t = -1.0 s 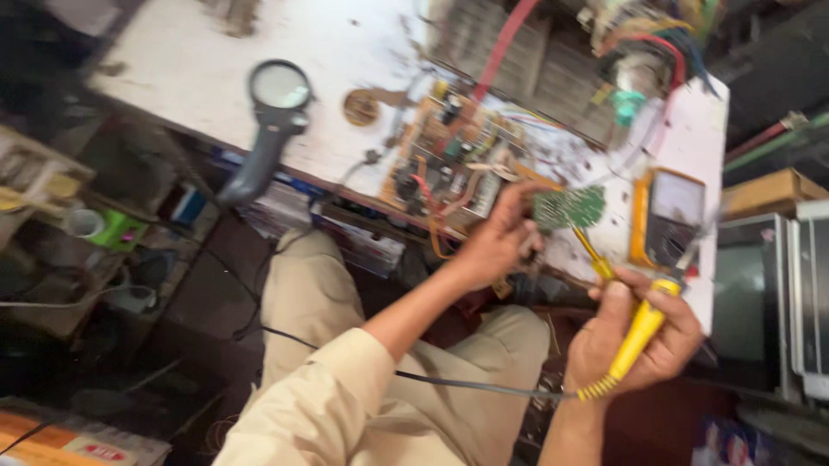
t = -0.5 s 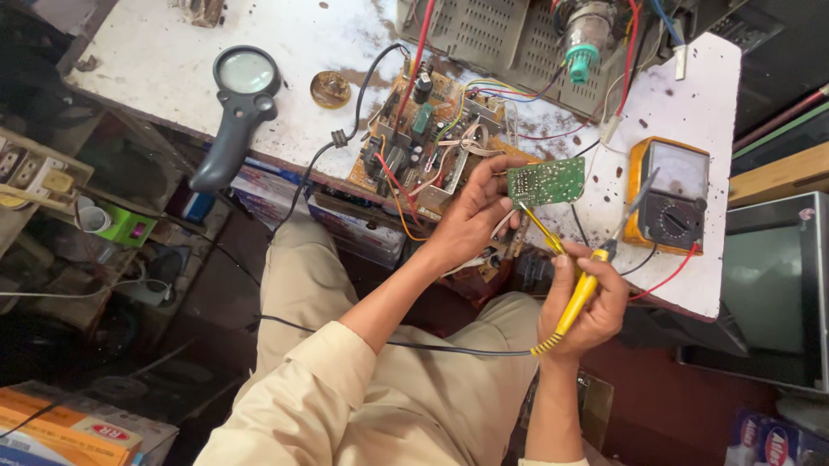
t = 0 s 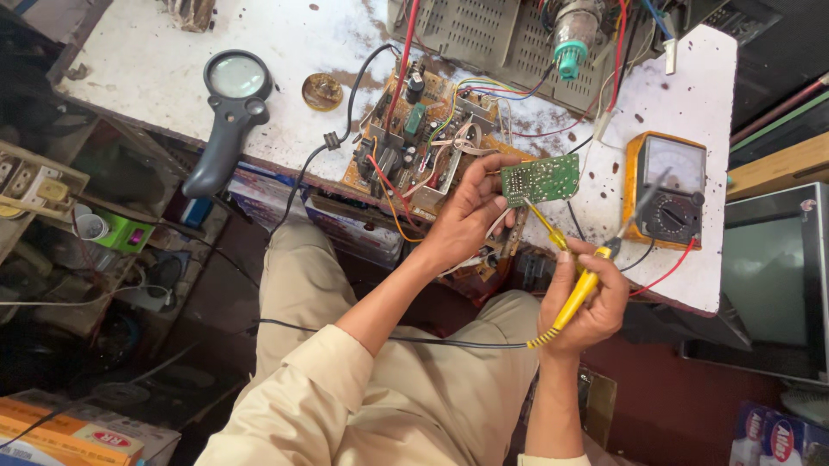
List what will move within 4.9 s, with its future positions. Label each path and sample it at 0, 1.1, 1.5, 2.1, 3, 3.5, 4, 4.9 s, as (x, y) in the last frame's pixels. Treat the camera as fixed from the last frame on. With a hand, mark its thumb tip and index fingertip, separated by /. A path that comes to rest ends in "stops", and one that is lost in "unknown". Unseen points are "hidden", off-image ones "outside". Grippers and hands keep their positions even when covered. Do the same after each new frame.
yellow soldering iron: (593, 272) (603, 269) (585, 264) (579, 261) (577, 267) (571, 267) (623, 246) (639, 322)
yellow tester screwdriver: (549, 228) (550, 233) (545, 226) (535, 228) (536, 229) (536, 231) (605, 221) (619, 240)
right hand: (565, 255)/(587, 258) (562, 255)/(596, 264) (548, 249)/(576, 259) (541, 250)/(568, 259) (544, 252)/(568, 265) (541, 253)/(561, 265) (601, 236)/(612, 235) (647, 319)/(645, 300)

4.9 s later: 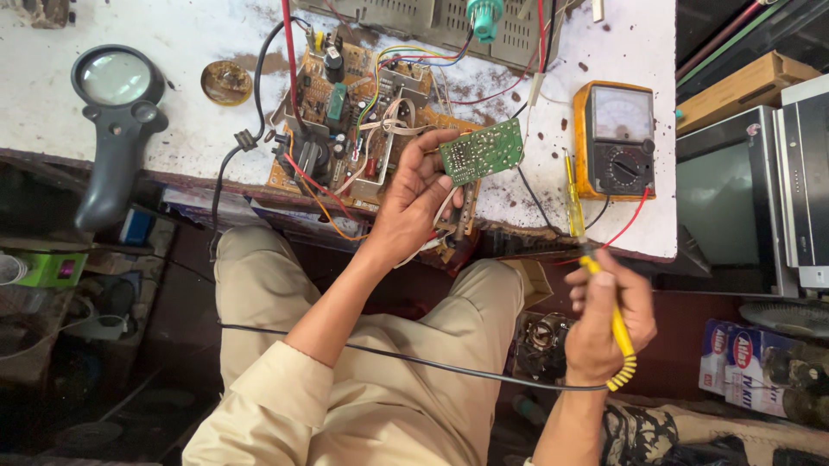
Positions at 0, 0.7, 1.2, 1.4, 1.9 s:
yellow soldering iron: (600, 278) (577, 277) (589, 274) (576, 282) (526, 265)
right hand: (607, 275)/(603, 255) (575, 257)/(567, 244) (604, 268)/(596, 255) (579, 275)/(581, 261) (527, 267)/(531, 251)

